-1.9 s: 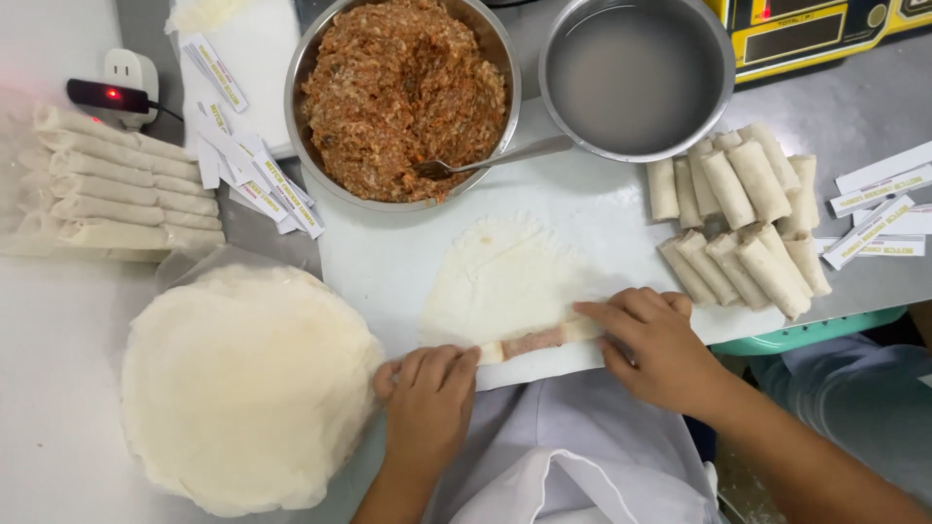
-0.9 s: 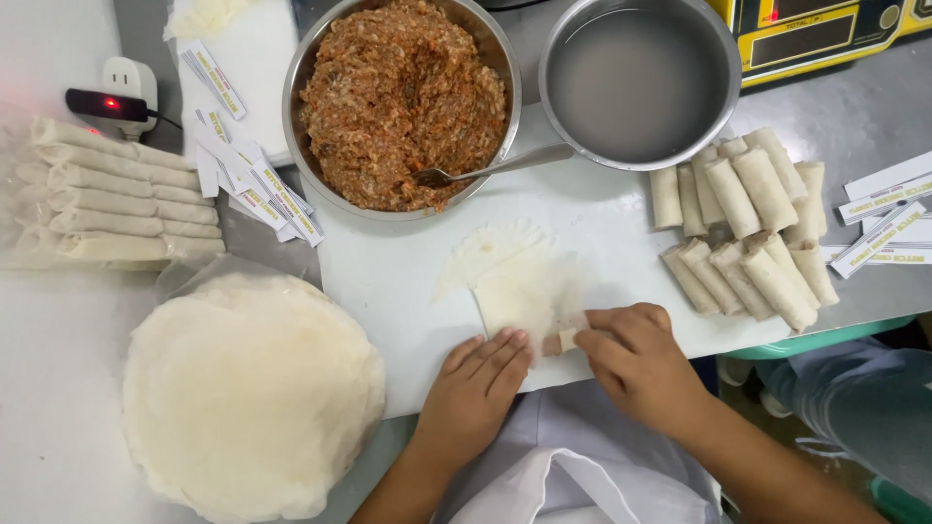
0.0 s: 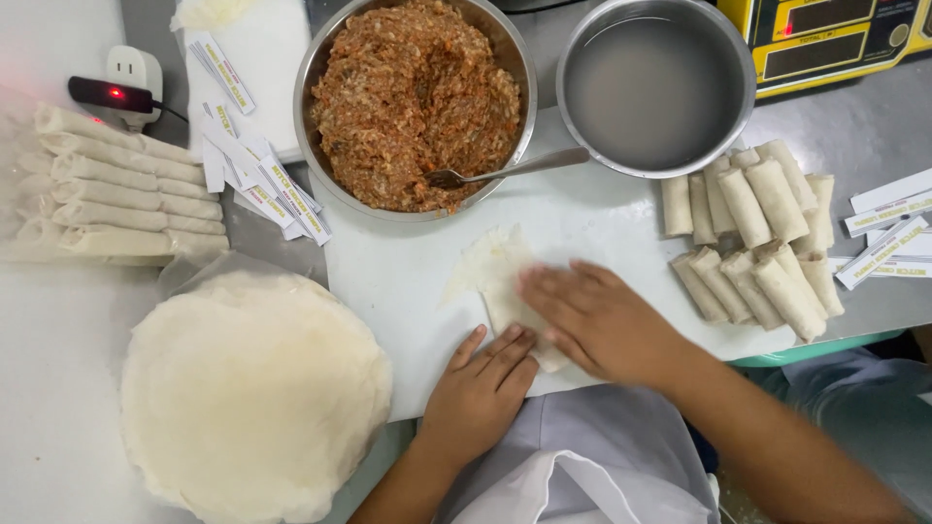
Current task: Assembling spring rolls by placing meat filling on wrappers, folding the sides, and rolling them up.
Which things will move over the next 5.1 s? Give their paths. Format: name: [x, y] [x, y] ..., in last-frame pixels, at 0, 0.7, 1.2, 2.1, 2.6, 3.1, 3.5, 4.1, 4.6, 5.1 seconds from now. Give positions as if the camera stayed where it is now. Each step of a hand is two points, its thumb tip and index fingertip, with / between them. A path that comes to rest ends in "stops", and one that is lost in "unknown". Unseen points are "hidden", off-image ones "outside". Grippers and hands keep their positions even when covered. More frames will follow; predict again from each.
spring roll wrapper with meat filling: [517, 306] [520, 306] [537, 340] [520, 323] [520, 309] [525, 343] [526, 333] [518, 307] stops
left hand: [523, 366]/[525, 371] [524, 368]/[533, 363] [519, 367]/[522, 373] [501, 336]/[496, 307] [505, 334]/[497, 304] [506, 336]/[498, 311] [508, 334]/[489, 316] [494, 341]/[492, 312] [525, 372]/[524, 358] [525, 363]/[518, 370]
right hand: [546, 336]/[519, 289] [516, 269]/[494, 220] [471, 281]/[461, 293] [501, 266]/[490, 285] [512, 265]/[502, 271] [490, 325]/[448, 285] [491, 308]/[462, 263] [545, 290]/[515, 248] [564, 361]/[544, 343] [555, 347]/[551, 342]

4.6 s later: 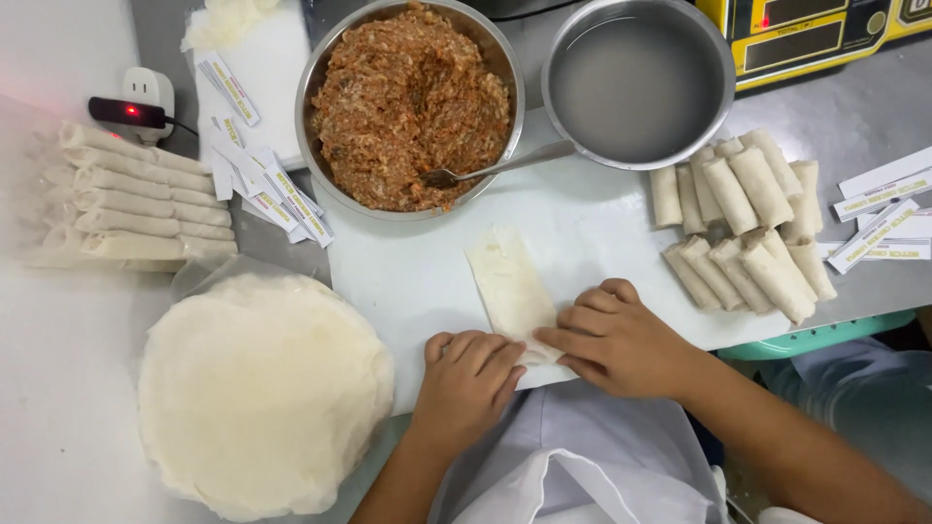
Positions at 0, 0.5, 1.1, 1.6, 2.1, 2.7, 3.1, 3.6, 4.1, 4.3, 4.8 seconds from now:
spring roll wrapper with meat filling: [517, 303] [513, 299] [513, 298] [506, 289] [506, 286] [502, 278] [498, 271] [496, 265] [492, 263] [489, 255] [482, 238]
left hand: [521, 364]/[520, 351] [521, 356]/[514, 363] [521, 362]/[521, 353] [503, 333]/[511, 319] [504, 340]/[512, 316] [500, 321]/[502, 296] [488, 299]/[493, 283] [489, 294]/[489, 270] [480, 276]/[479, 262] [468, 254]/[462, 241] [497, 281]/[475, 238]
right hand: [560, 354]/[539, 336] [551, 340]/[547, 336] [560, 348]/[534, 340] [544, 313]/[521, 312] [553, 312]/[521, 307] [521, 312]/[527, 296] [521, 291]/[526, 285] [517, 282]/[516, 263] [519, 267]/[516, 261] [507, 244]/[512, 240] [530, 246]/[488, 215]

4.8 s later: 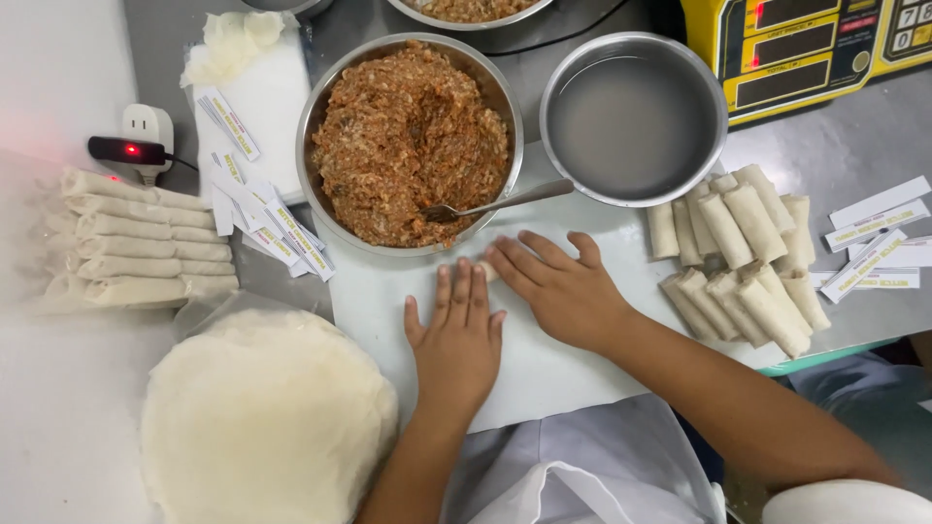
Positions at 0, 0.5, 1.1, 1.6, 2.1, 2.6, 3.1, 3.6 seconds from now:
spring roll wrapper with meat filling: [485, 271] [482, 262] [530, 332] [594, 326] [598, 322] stops
finished spring roll: [724, 231] [724, 231] [724, 231] [691, 251] [666, 254] outside outside outside
finished spring roll: [756, 223] [756, 223] [743, 214] [717, 234] [689, 229] outside outside outside
finished spring roll: [767, 198] [767, 198] [767, 198] [767, 198] [767, 198] [767, 198] [767, 198] [745, 203]
left hand: [499, 313]/[477, 269] [494, 297]/[471, 254] [527, 348]/[525, 320] [591, 340]/[594, 314] [597, 336]/[600, 309] [601, 339]/[598, 304] [597, 337]/[595, 304] [599, 332]/[595, 304]
right hand: [532, 279]/[490, 250] [521, 272]/[485, 233] [735, 233]/[752, 195] [695, 256]/[709, 217] [682, 273]/[668, 246] outside [774, 209]/[761, 181] [724, 229]/[721, 193]

